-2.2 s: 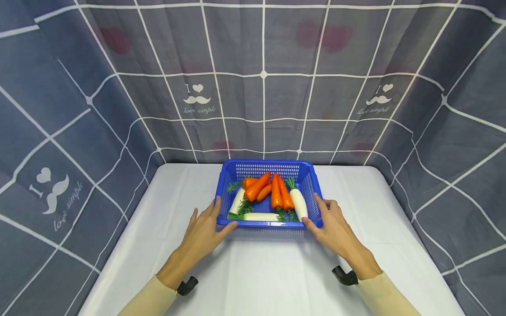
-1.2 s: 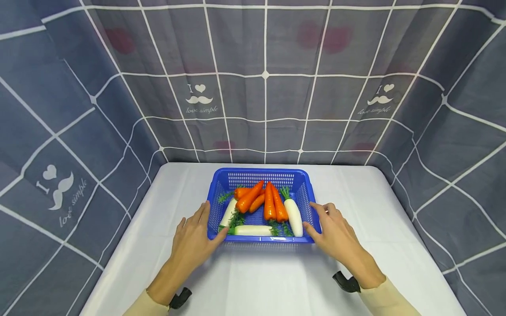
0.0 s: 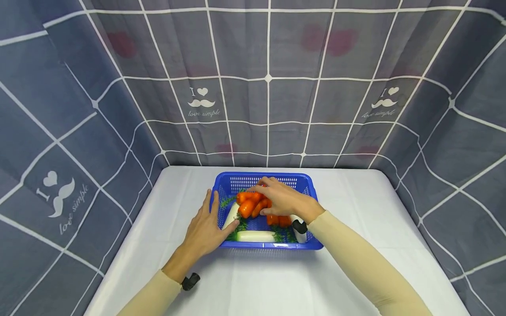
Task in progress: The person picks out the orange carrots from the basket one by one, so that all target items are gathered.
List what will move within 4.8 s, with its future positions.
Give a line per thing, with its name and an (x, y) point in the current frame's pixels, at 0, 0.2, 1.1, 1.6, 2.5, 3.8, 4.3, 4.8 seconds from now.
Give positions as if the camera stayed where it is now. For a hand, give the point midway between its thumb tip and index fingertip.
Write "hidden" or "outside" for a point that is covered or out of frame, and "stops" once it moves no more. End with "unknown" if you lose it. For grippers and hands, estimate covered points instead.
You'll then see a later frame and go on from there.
orange carrot: (252, 203) (252, 203) (251, 204) (254, 202) (279, 186) (340, 176) (344, 185) (342, 190)
right hand: (252, 204) (246, 207) (243, 212) (247, 207) (273, 190) (334, 178) (339, 187) (337, 192)

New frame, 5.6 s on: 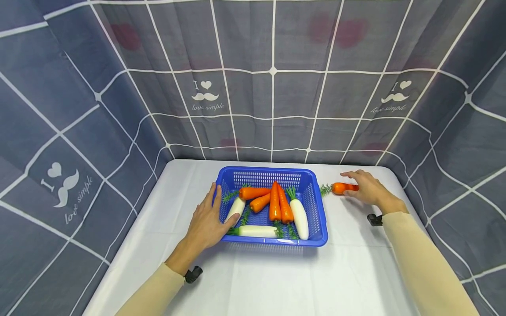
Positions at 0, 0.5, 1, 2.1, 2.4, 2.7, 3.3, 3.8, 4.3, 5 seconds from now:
right hand: (344, 185) (337, 179) (323, 177) (286, 191) (279, 199) (272, 209) (272, 218) (273, 219) (274, 217) (276, 212)

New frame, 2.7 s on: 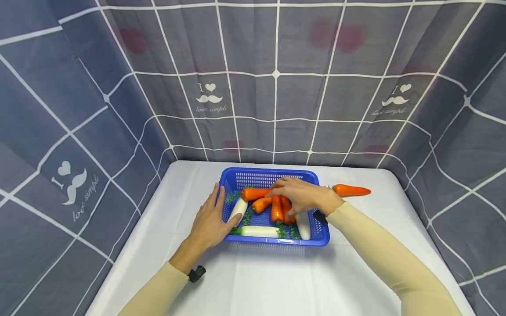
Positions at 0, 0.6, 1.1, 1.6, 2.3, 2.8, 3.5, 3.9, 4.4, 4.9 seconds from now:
orange carrot: (277, 206) (277, 206) (278, 210) (280, 209) (284, 204) (289, 199) (301, 191) (310, 188) (324, 186) (340, 187)
right hand: (274, 210) (274, 218) (275, 219) (276, 218) (278, 213) (281, 206) (292, 198) (301, 194) (315, 191) (331, 191)

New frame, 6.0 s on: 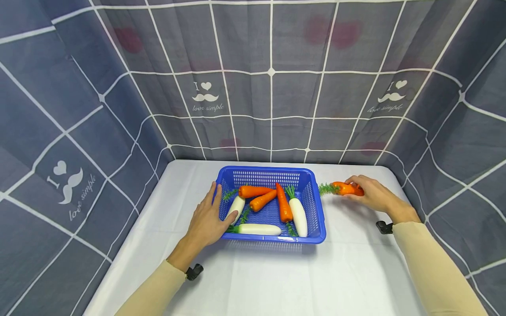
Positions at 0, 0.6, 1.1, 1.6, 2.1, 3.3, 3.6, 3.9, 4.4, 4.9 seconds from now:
right hand: (346, 193) (343, 198) (343, 198) (344, 199) (342, 197) (343, 198) (343, 192) (334, 188) (310, 181) (280, 183)

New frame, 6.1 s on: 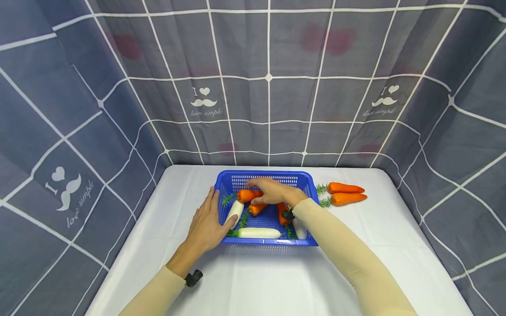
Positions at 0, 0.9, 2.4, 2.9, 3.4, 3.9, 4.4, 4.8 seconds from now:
orange carrot: (252, 195) (252, 197) (257, 187) (267, 186) (280, 184) (293, 182) (306, 181) (316, 182)
right hand: (245, 196) (242, 199) (249, 189) (260, 188) (273, 186) (286, 184) (300, 183) (310, 183)

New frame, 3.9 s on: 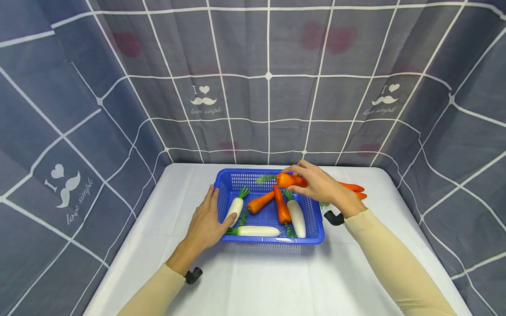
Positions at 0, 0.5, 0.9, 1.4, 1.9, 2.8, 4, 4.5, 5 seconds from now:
orange carrot: (292, 181) (305, 180) (316, 180) (330, 184) (344, 191) (351, 207) (350, 210) stops
right hand: (285, 183) (299, 181) (309, 181) (324, 186) (339, 193) (346, 209) (344, 211) (344, 208) (317, 189)

